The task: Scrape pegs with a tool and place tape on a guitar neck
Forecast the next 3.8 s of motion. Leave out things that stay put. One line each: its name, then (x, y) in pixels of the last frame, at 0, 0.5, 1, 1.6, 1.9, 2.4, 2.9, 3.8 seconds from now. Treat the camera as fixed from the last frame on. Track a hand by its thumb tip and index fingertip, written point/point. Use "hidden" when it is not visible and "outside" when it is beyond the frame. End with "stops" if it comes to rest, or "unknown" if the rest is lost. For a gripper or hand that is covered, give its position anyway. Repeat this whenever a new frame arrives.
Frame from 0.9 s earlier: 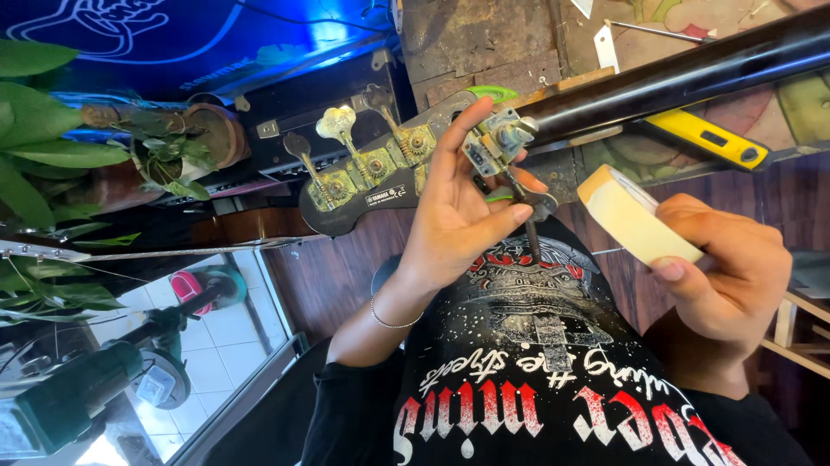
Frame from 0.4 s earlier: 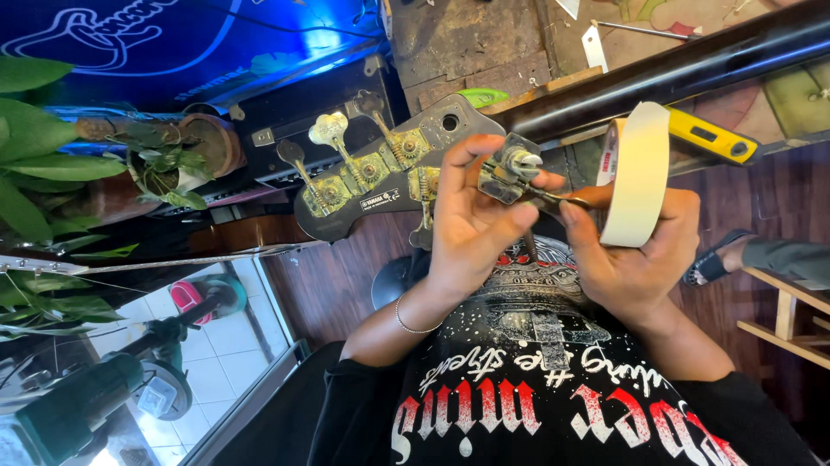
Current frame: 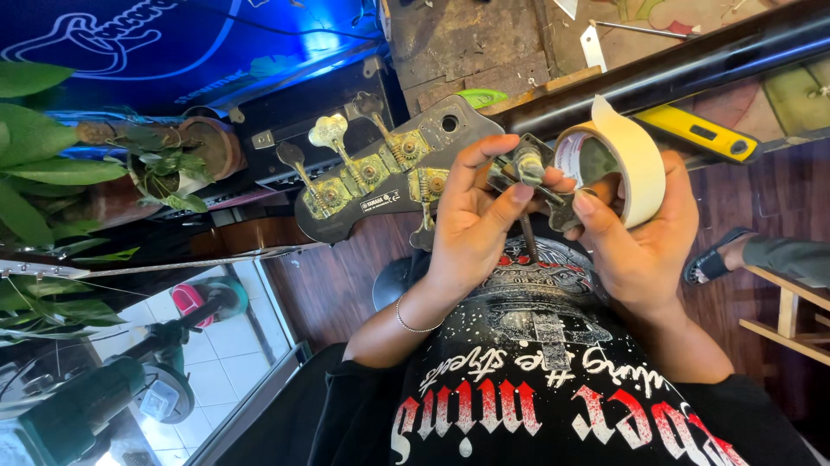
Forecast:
metal bass tuning peg: (529, 175) (517, 169) (521, 161) (423, 138) (407, 56) (455, 26) (473, 36) (516, 18)
roll of masking tape: (612, 168) (666, 184) (622, 203) (603, 195) (586, 168) (576, 173) stops
left hand: (524, 187)/(514, 144) (535, 198)/(502, 128) (518, 183)/(508, 121) (444, 163)/(421, 97) (425, 90)/(417, 10) (432, 40)/(448, 25) (457, 45)/(474, 10) (460, 58)/(488, 16)
right hand: (577, 198)/(620, 177) (623, 237)/(662, 201) (625, 269)/(614, 244) (615, 243)/(608, 230) (570, 211)/(572, 200) (555, 210)/(560, 192) (551, 207)/(561, 192) (554, 208)/(576, 184)

